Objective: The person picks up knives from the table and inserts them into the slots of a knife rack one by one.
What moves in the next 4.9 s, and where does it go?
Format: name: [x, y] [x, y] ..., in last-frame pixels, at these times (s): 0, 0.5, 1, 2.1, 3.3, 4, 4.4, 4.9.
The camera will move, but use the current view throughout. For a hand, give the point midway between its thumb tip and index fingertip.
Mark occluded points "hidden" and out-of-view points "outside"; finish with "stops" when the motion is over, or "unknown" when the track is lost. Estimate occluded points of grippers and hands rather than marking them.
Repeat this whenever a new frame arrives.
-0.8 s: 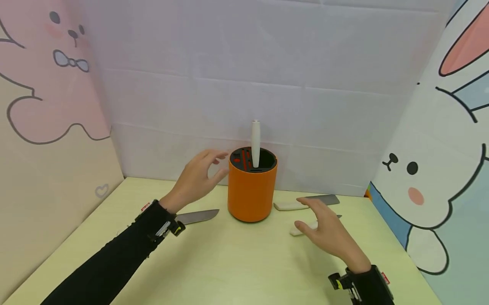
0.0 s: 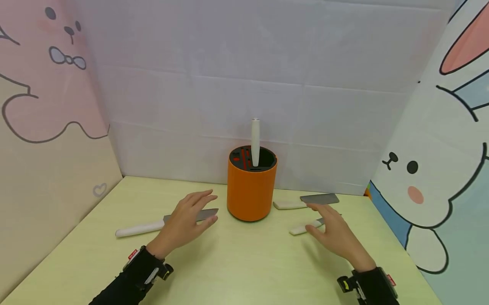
small white-handled paring knife: [316, 224] [316, 224] [316, 224] [313, 224] [302, 208] [288, 205] [279, 201] [277, 204]
left hand: [215, 208] [218, 213] [221, 216] stops
right hand: [306, 215] [305, 219] [307, 220] [307, 226] [298, 207] [285, 203] [279, 200] [277, 202]

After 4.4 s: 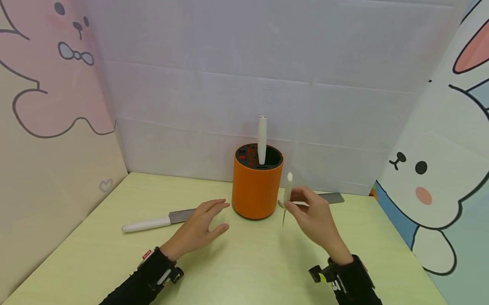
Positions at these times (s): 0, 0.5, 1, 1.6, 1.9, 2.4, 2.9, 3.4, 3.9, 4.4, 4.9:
small white-handled paring knife: [287, 201] [285, 203] [279, 207] [276, 209] [277, 209] [276, 210] [277, 210] [276, 210] [276, 207] [270, 182] [266, 143]
left hand: [227, 215] [228, 216] [228, 215] [238, 206] [253, 196] [277, 185] [283, 186] [283, 188] [282, 185] [276, 159] [269, 122]
right hand: [285, 199] [283, 201] [279, 203] [276, 204] stops

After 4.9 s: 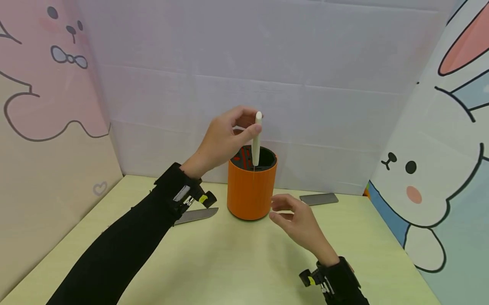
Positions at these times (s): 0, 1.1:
small white-handled paring knife: [256, 144] [253, 124]
left hand: [260, 124] [258, 98]

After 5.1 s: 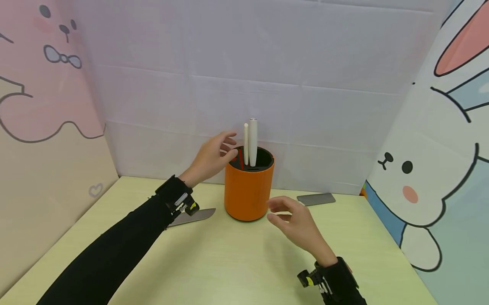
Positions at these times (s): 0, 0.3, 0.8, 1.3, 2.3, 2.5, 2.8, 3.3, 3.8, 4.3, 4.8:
left hand: [236, 143] [223, 161] [216, 207] [215, 221] [219, 227] stops
right hand: [267, 210] [276, 208] [292, 202] [295, 202] [290, 204] [289, 205] [288, 206] [290, 207] stops

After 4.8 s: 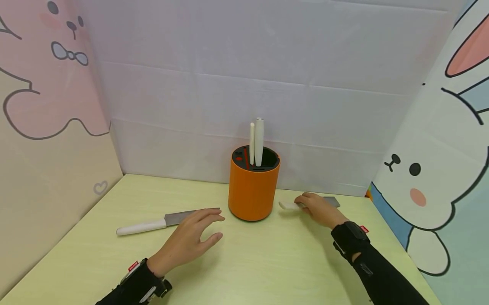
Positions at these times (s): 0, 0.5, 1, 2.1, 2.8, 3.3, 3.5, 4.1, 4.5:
white-handled cleaver: [309, 204] [303, 205] [302, 205] [280, 204] [262, 208] [263, 212] stops
right hand: [297, 207] [293, 208] [293, 205] [280, 199] [264, 199] [265, 203] stops

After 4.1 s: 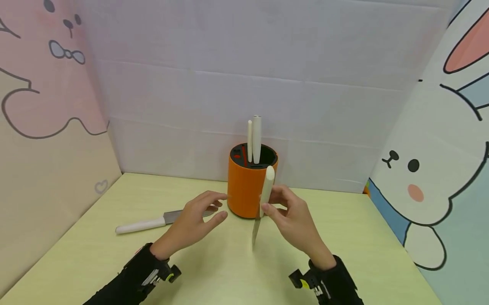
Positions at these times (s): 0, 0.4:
left hand: [228, 206] [245, 184]

